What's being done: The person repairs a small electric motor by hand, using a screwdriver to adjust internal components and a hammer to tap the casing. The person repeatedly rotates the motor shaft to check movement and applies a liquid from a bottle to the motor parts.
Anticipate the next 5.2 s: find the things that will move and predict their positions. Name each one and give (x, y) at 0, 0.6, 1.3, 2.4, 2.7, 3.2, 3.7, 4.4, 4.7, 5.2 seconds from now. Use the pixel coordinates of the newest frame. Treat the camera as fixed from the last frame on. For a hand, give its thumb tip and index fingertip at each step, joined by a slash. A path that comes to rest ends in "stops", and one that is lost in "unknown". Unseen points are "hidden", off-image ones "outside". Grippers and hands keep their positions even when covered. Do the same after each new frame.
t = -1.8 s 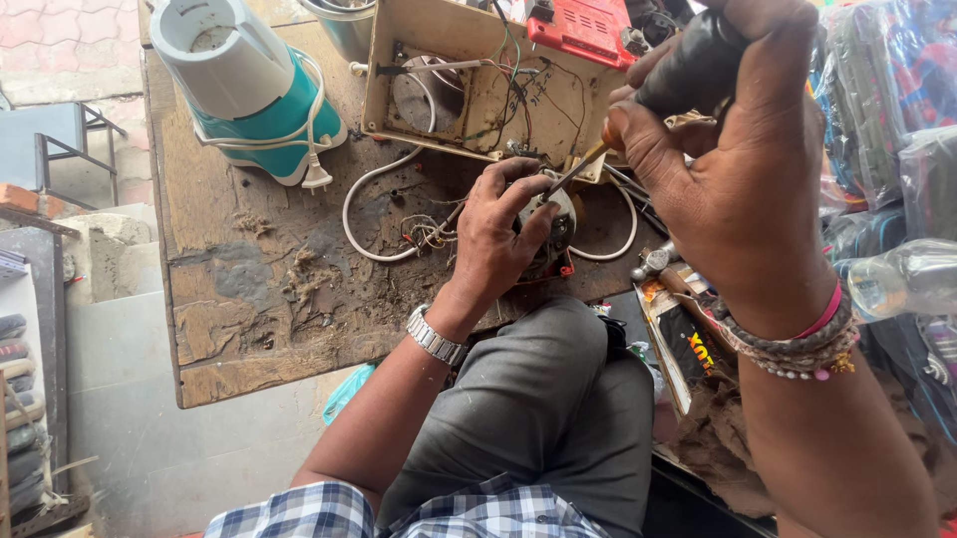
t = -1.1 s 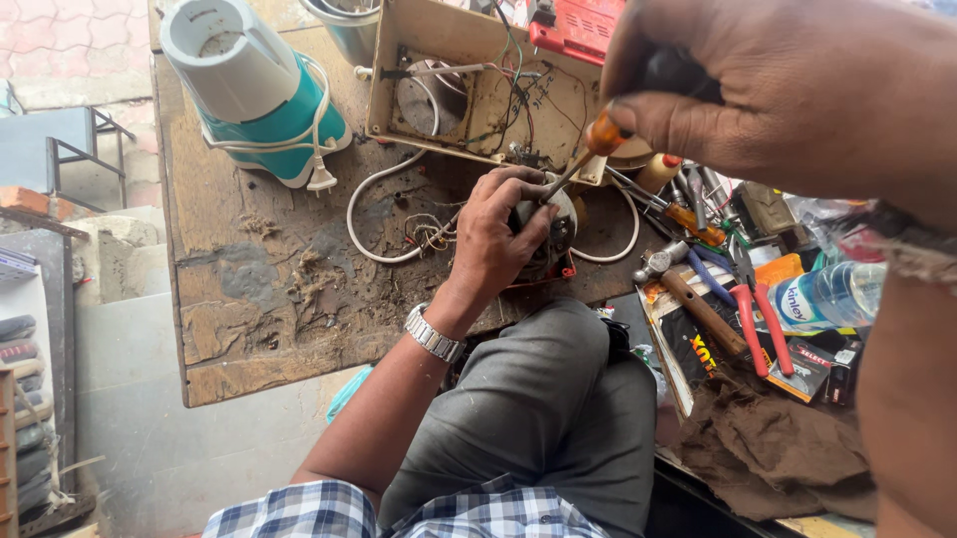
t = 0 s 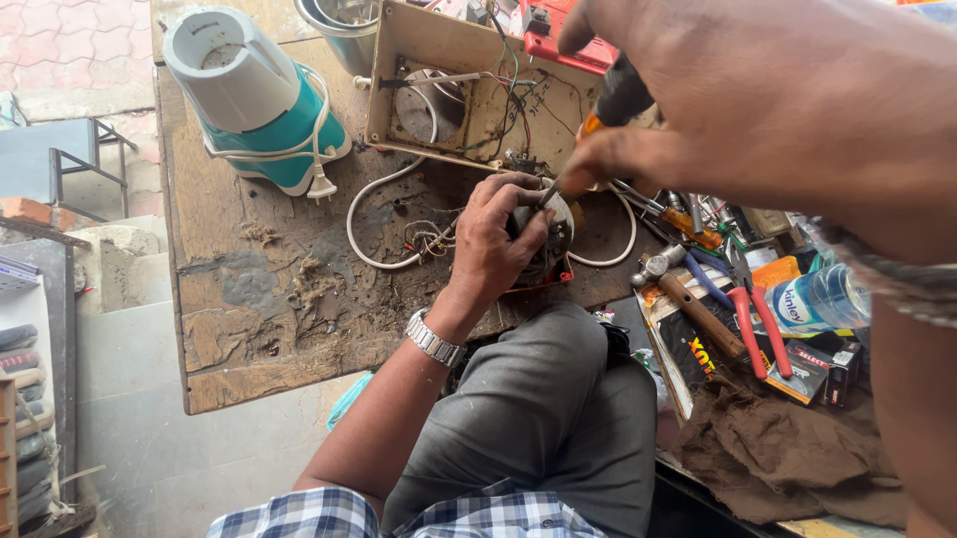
small metal electric motor: (544, 232) (545, 231) (527, 233) (521, 198) (514, 196) (519, 198) (514, 199) (495, 194) (498, 198) (499, 203)
black and orange screwdriver: (595, 126) (621, 137) (667, 250) (637, 224) stops
ball-peen hammer with wooden handle: (691, 305) (691, 305) (691, 305) (691, 305) (691, 305) (691, 305) (691, 305) (678, 297) (688, 298) (687, 280)
left hand: (548, 215)/(534, 200) (548, 215)/(532, 201) (514, 309)/(490, 262) (526, 211)/(461, 131) (521, 207)/(473, 139) (520, 208)/(482, 148) (515, 201)/(474, 146) (415, 186)/(478, 152) (422, 187)/(475, 156) (427, 190)/(478, 160)
right hand: (572, 161)/(578, 42) (648, 121)/(648, 66) (671, 272)/(675, 265) (529, 262)/(555, 223) (535, 257)/(558, 219) (539, 254)/(567, 223) (601, 268)/(609, 232) (687, 328)/(699, 294) (698, 324)/(701, 306) (650, 330)/(703, 284)

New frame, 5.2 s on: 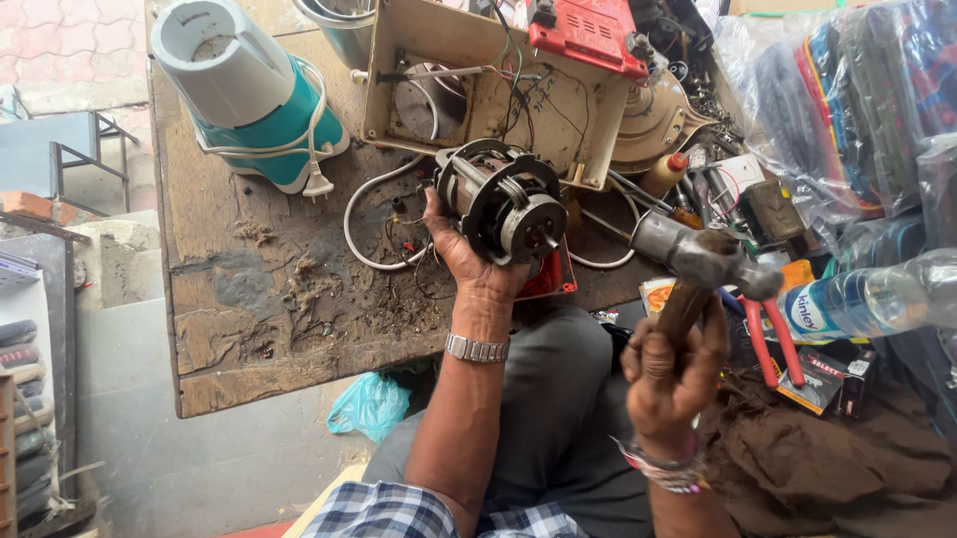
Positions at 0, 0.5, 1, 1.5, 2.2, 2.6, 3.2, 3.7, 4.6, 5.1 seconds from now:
small metal electric motor: (499, 202) (501, 213) (518, 201) (526, 207) (538, 217) (535, 214) (541, 218) (499, 200) stops
ball-peen hammer with wooden handle: (691, 291) (640, 261) (666, 299) (672, 305) stops
oil squeeze bottle with red cap: (665, 175) (665, 175) (665, 175) (665, 175) (665, 175) (665, 175) (665, 175) (665, 175) (667, 234) (587, 245)
left hand: (425, 189)/(478, 158) (426, 193)/(482, 158) (476, 191)/(491, 165) (507, 202)/(493, 155) (503, 224)/(502, 157) (490, 209)/(512, 174) (505, 207)/(520, 178) (466, 182)/(471, 164) (488, 186)/(448, 161) (497, 183)/(450, 164)
right hand: (653, 335)/(708, 288) (628, 305)/(664, 260) (661, 311)/(674, 278) (544, 269)/(568, 233) (529, 289)/(597, 241) (530, 277)/(599, 240) (560, 272)/(593, 239) (688, 216)/(721, 196) (651, 260)/(705, 202) (574, 267)/(593, 210)

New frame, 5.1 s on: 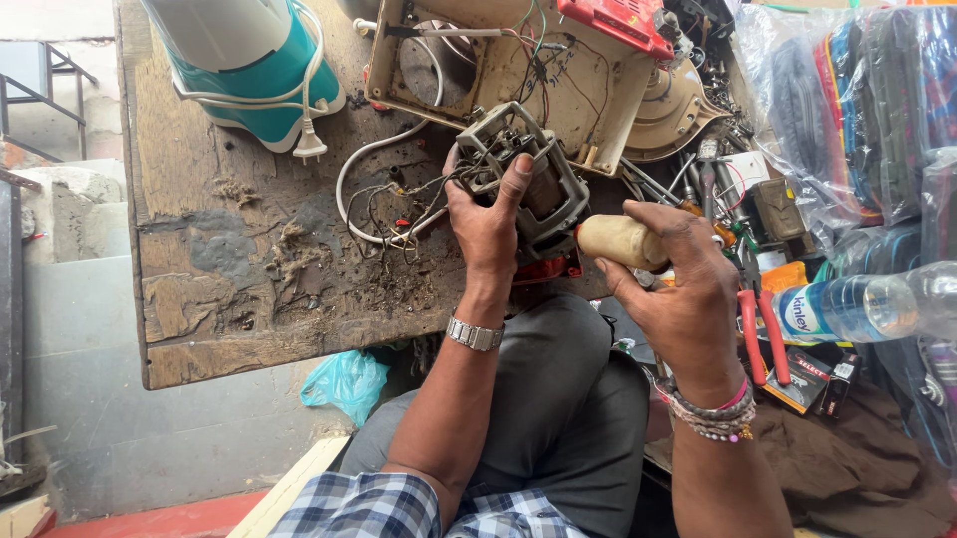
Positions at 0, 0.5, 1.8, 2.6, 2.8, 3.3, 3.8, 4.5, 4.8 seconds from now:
small metal electric motor: (523, 182) (523, 182) (520, 188) (518, 185) (519, 184) (526, 186) (529, 184) (540, 189) (553, 193)
oil squeeze bottle with red cap: (622, 242) (619, 240) (661, 272) (714, 281) (755, 277) (729, 172) (691, 166) stops
left hand: (523, 167)/(467, 142) (524, 168)/(467, 144) (478, 159)/(498, 154) (475, 158)/(494, 151) (476, 158)/(495, 150) (487, 160)/(504, 154) (494, 170)/(493, 142) (517, 182)/(506, 134) (538, 194)/(510, 131)
right hand: (599, 263)/(631, 206) (595, 261)/(628, 206) (632, 282)/(695, 246) (706, 293)/(751, 282) (770, 284)/(783, 304) (710, 178)/(761, 158) (605, 243)/(627, 207) (557, 255)/(585, 214) (549, 264)/(608, 221)

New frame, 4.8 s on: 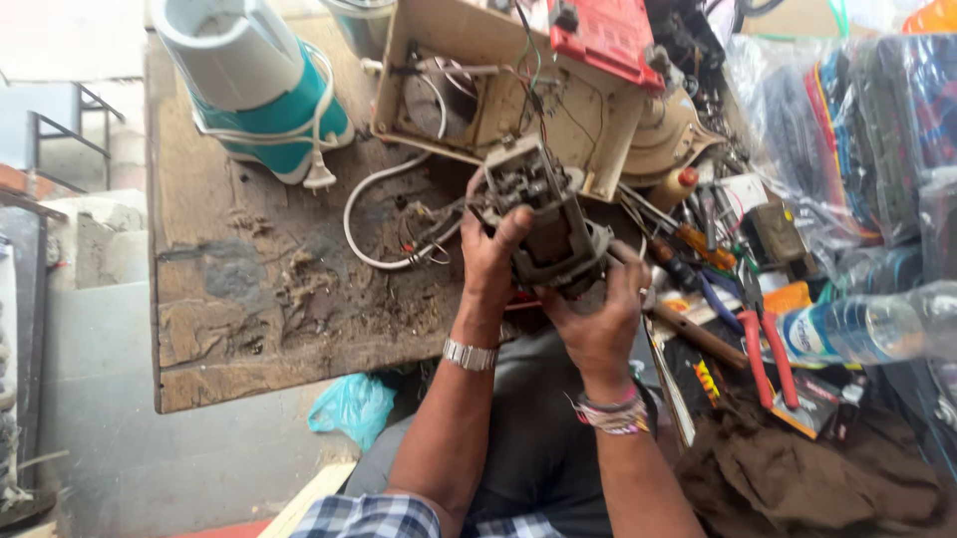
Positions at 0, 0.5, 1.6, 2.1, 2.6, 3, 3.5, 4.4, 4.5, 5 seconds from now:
small metal electric motor: (544, 217) (548, 212) (540, 214) (537, 217) (515, 247) (514, 244) (529, 244) (551, 220) stops
ball-peen hammer with wooden handle: (691, 332) (691, 332) (691, 332) (691, 332) (676, 309) (698, 279) (814, 227) (702, 319) stops
left hand: (529, 218)/(503, 159) (521, 219)/(502, 160) (510, 217)/(501, 168) (492, 217)/(517, 186) (437, 217)/(549, 190) (443, 212)/(560, 179) (452, 218)/(558, 190) (515, 213)/(531, 190) (525, 219)/(526, 184) (530, 220)/(516, 171)
right hand: (543, 284)/(598, 241) (552, 280)/(583, 233) (542, 286)/(595, 249) (587, 305)/(640, 254) (666, 321)/(677, 301) (666, 320)/(692, 266) (733, 278)/(784, 222) (615, 301)/(629, 266) (601, 296)/(595, 261) (581, 285)/(586, 244)

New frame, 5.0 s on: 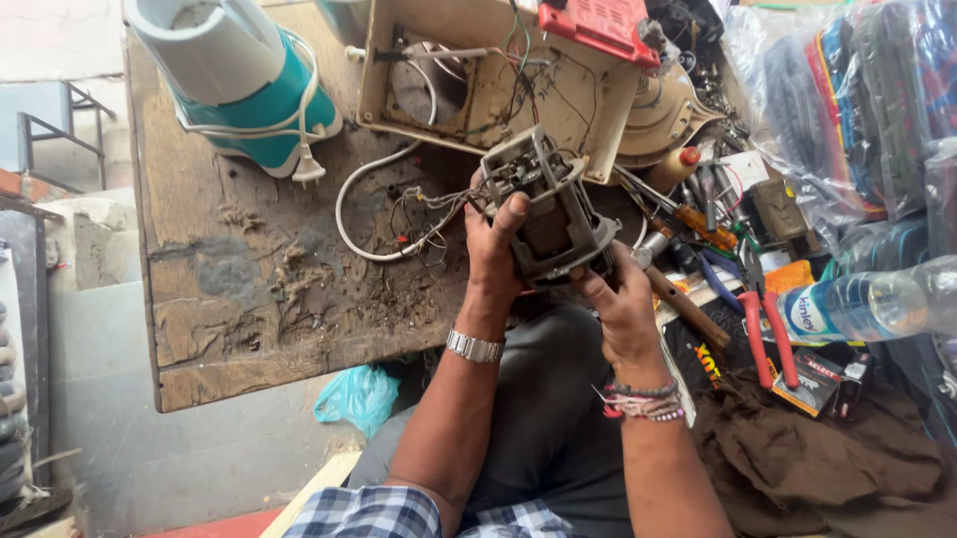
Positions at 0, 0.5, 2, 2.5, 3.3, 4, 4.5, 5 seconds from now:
small metal electric motor: (547, 209) (542, 217) (534, 190) (546, 221) stops
black and orange screwdriver: (664, 232) (664, 232) (664, 232) (664, 232) (674, 236) (745, 103) (637, 112) (608, 114)
left hand: (519, 209)/(506, 159) (511, 207)/(504, 165) (566, 230)/(493, 148) (565, 275)/(496, 181) (556, 204)/(546, 172) (561, 205)/(550, 137) (561, 206)/(557, 172) (560, 207)/(548, 171)
right hand: (575, 274)/(581, 231) (540, 283)/(603, 240) (582, 282)/(621, 253) (609, 276)/(631, 252) (678, 259)/(697, 238) (838, 116)/(803, 97) (767, 105)/(742, 94) (669, 106)/(666, 102)

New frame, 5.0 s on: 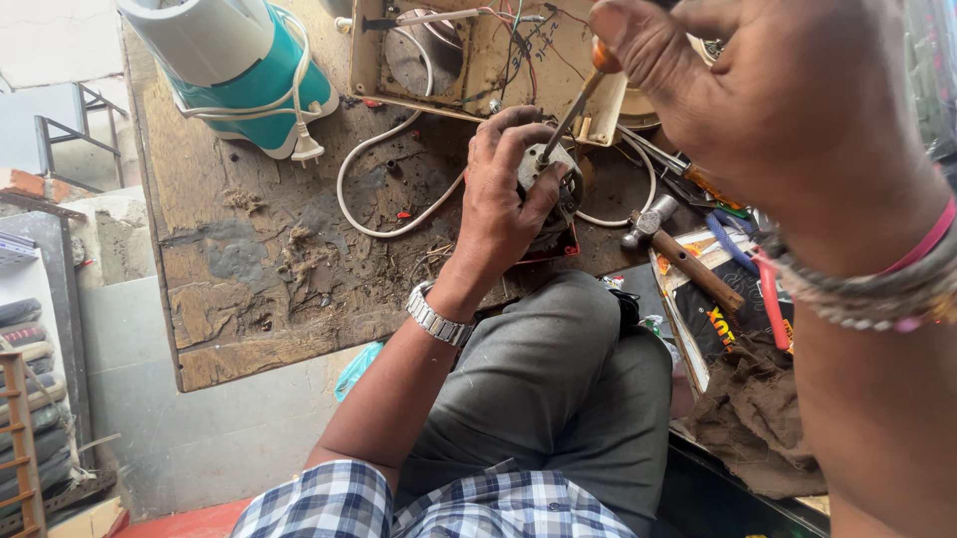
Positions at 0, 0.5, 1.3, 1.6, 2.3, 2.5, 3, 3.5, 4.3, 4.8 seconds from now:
small metal electric motor: (547, 191) (548, 192) (539, 203) (539, 207) (534, 197) (533, 179) (550, 109) (552, 156) stops
black and orange screwdriver: (604, 63) (614, 51) (785, 169) (749, 244) (712, 229) stops
left hand: (562, 172)/(548, 134) (561, 174)/(542, 137) (548, 178)/(544, 157) (551, 175)/(552, 155) (548, 250)/(470, 169) (562, 226)/(456, 130) (541, 112)/(516, 63) (562, 175)/(508, 102) (560, 175)/(507, 101) (555, 170)/(506, 102)
right hand: (671, 50)/(669, 47) (677, 51)/(680, 52) (816, 174)/(903, 121) (750, 263)/(794, 262) (526, 302)/(533, 292) (536, 296)/(545, 286) (615, 239)/(685, 169) (598, 220)/(608, 187) (595, 220)/(611, 195) (573, 233)/(616, 196)

